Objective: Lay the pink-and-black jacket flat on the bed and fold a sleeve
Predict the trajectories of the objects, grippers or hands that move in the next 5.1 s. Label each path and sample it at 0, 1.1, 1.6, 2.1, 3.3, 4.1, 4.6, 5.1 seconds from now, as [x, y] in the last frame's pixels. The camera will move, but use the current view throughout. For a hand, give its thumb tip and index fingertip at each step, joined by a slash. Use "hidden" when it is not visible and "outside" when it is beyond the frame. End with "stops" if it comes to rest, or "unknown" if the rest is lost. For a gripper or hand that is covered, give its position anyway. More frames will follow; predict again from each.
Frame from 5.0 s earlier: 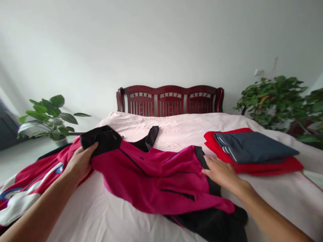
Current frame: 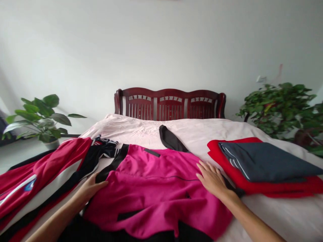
pink-and-black jacket: [159, 188] [155, 204] [157, 214] [163, 206] [159, 190] [159, 191] [159, 190] [162, 190]
right hand: [199, 172]/[196, 164] [218, 210]/[210, 204] outside outside/[216, 233] [201, 228]/[194, 235] [191, 151]/[193, 152] [175, 159]/[175, 151] [188, 164]/[189, 157]

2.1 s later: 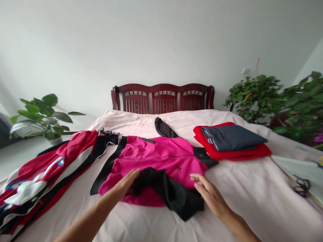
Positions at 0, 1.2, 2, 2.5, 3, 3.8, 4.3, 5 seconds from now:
right hand: [195, 185]/[189, 177] [179, 174]/[176, 180] [181, 135]/[183, 136] [167, 142]/[168, 136] [178, 145]/[179, 141] [185, 160]/[184, 154] [141, 177]/[136, 170] [117, 209]/[113, 200]

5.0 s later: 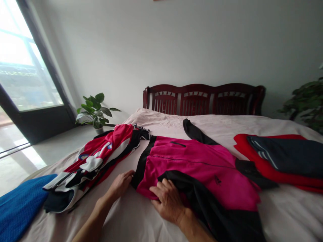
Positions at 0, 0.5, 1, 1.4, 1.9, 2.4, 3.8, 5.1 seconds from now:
right hand: [153, 201]/[150, 191] [151, 209]/[152, 198] [256, 180]/[255, 181] [255, 189]/[254, 184] [208, 180]/[204, 168] [209, 183]/[203, 175] [203, 224]/[192, 219] [195, 163]/[189, 157]

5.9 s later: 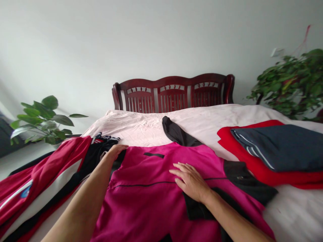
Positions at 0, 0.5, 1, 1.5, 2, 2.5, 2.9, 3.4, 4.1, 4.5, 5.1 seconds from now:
pink-and-black jacket: [167, 190] [167, 189] [168, 191] [166, 192] [171, 206] [168, 214] stops
left hand: [127, 142]/[126, 141] [124, 147]/[126, 148] [135, 164]/[136, 157] [126, 178]/[130, 166] [118, 198]/[121, 181] [98, 223]/[102, 200] [92, 230]/[97, 207] stops
right hand: [176, 178]/[169, 170] [177, 177]/[170, 169] [188, 165]/[192, 156] [195, 161]/[199, 154] [146, 206]/[151, 185] [161, 238]/[162, 208] [163, 238]/[162, 211] stops

